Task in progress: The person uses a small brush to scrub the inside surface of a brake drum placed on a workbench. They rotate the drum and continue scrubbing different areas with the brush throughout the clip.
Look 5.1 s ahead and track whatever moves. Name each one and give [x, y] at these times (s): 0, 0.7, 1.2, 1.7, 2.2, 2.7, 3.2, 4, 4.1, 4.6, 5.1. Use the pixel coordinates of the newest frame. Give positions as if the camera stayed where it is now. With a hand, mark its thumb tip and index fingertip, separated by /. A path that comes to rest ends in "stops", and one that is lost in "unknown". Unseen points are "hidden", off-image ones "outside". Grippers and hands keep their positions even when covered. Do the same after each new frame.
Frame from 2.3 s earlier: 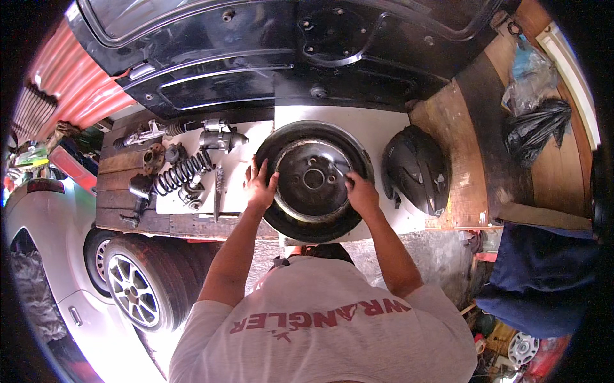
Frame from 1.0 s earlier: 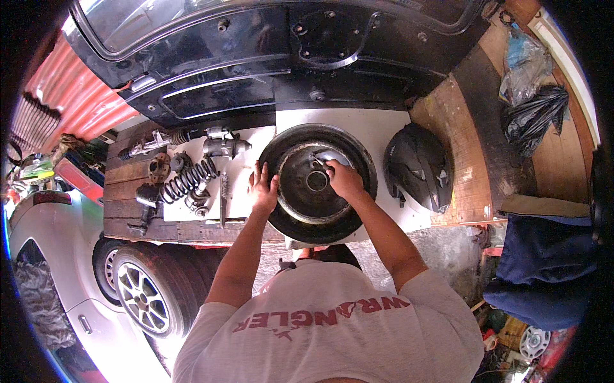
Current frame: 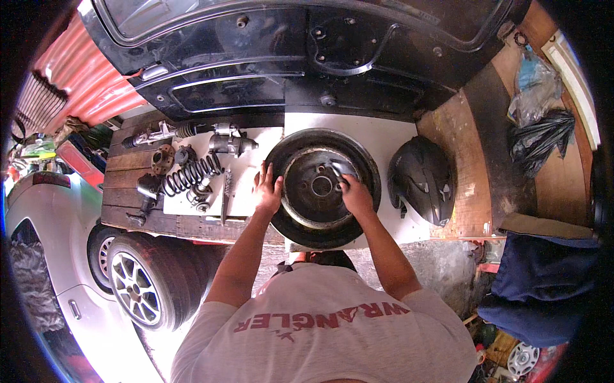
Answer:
small wire brush: [338, 175] [323, 172] [351, 187] [353, 204] [349, 208] [346, 201] [337, 184] [338, 206] [346, 200] [336, 205] [338, 206]
right hand: [341, 184]/[343, 176] [327, 177]/[330, 171] [352, 196]/[352, 185] [359, 212]/[357, 201] [354, 219]/[354, 209] [349, 212]/[347, 202] [346, 199]/[342, 186] [346, 220]/[341, 206] [350, 213]/[345, 199] [344, 219]/[341, 204] [344, 218]/[339, 205]

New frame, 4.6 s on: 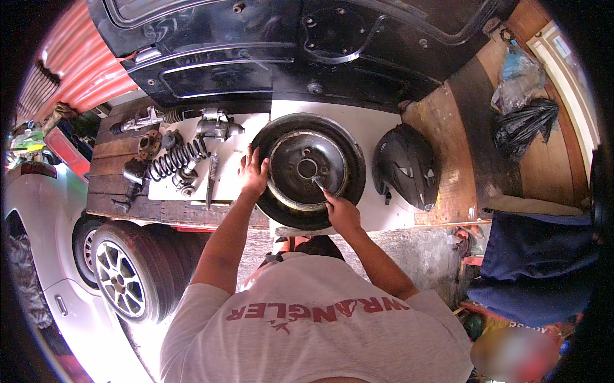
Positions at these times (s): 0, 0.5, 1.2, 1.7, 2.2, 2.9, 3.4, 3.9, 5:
small wire brush: [322, 190] [324, 190] [323, 195] [321, 193] [327, 183] [327, 191] [309, 185] [323, 185] [306, 184]
left hand: [268, 161]/[257, 149] [267, 162]/[253, 151] [266, 175]/[249, 166] stops
right hand: [330, 203]/[327, 189] [330, 203]/[325, 189] [333, 207]/[326, 195] [329, 205]/[324, 191] [330, 195]/[325, 181] [333, 203]/[328, 188] [318, 196]/[310, 185] [332, 196]/[326, 185] [312, 189]/[310, 182]

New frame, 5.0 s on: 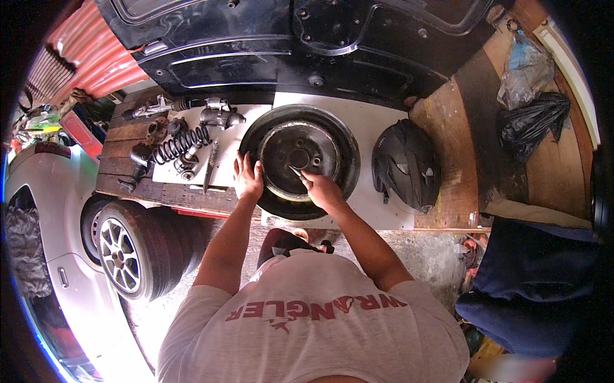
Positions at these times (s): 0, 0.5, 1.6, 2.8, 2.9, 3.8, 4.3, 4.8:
small wire brush: [300, 175] [314, 175] [329, 172] [327, 158] [333, 156] [333, 165] [321, 149] [331, 155]
right hand: [305, 181]/[305, 173] [322, 180]/[320, 174] [333, 178]/[334, 169] [330, 168]/[331, 159] [334, 168]/[334, 159] [335, 175]/[335, 164] [328, 160]/[326, 150] [335, 165]/[335, 156]

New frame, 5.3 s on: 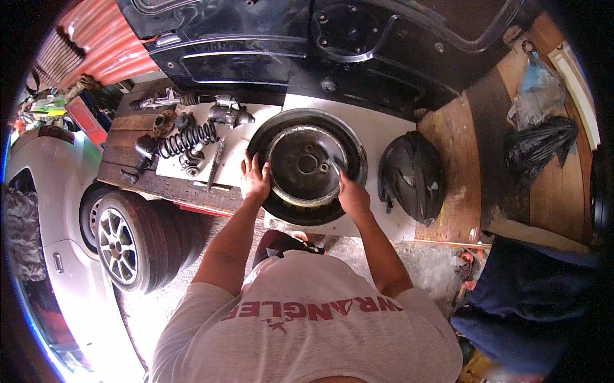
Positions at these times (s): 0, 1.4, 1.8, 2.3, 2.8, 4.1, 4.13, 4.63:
small wire brush: [340, 172] [336, 166] [329, 192] [335, 184] [334, 168] [329, 186] [328, 187] [323, 170]
right hand: [339, 184]/[340, 172] [337, 180]/[339, 170] [332, 204]/[336, 190] [334, 196]/[339, 183] [335, 182]/[339, 172] [334, 193]/[336, 184] [333, 196]/[335, 186] [325, 182]/[329, 172]

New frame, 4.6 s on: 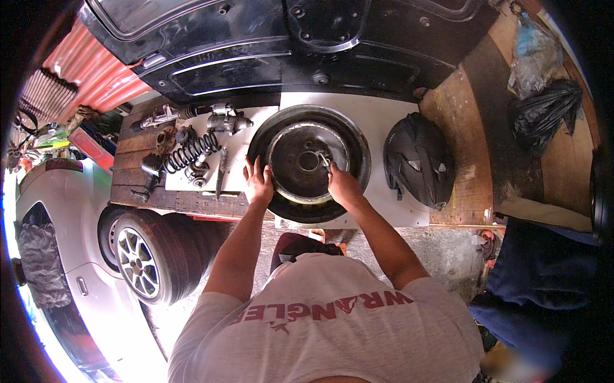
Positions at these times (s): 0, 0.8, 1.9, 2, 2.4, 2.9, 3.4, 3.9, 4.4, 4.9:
small wire brush: [327, 165] [320, 191] [307, 172] [311, 174] [307, 167] [309, 166] [309, 165] [300, 159] [303, 156] [309, 153]
left hand: [268, 167]/[257, 157] [269, 167]/[257, 157] [270, 164]/[258, 155] [267, 158]/[255, 149] [268, 152]/[257, 142] stops
right hand: [330, 176]/[334, 165] [327, 202]/[328, 188] [312, 185]/[313, 171] [318, 187]/[318, 174] [312, 181]/[315, 168] [316, 176]/[320, 165] [315, 171]/[319, 163] [306, 168]/[309, 158] [307, 164]/[310, 154] [313, 163]/[314, 152]

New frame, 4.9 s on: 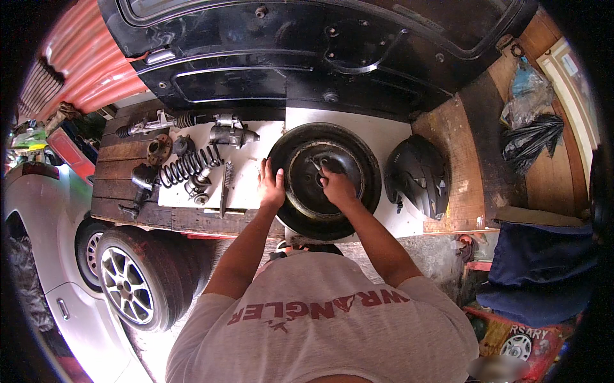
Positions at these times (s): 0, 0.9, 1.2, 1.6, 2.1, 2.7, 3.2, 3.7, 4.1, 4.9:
small wire brush: [319, 169] [313, 184] [319, 180] [313, 180] [330, 205] [329, 198] [334, 206] [327, 206] [313, 194] [311, 184]
right hand: [324, 180]/[324, 169] [320, 192]/[318, 180] [326, 190]/[324, 177] [316, 188]/[317, 175] [334, 213]/[332, 200] [330, 208]/[332, 195] [338, 214]/[338, 202] [334, 213]/[332, 202] [320, 205]/[318, 193] [314, 189]/[316, 179]

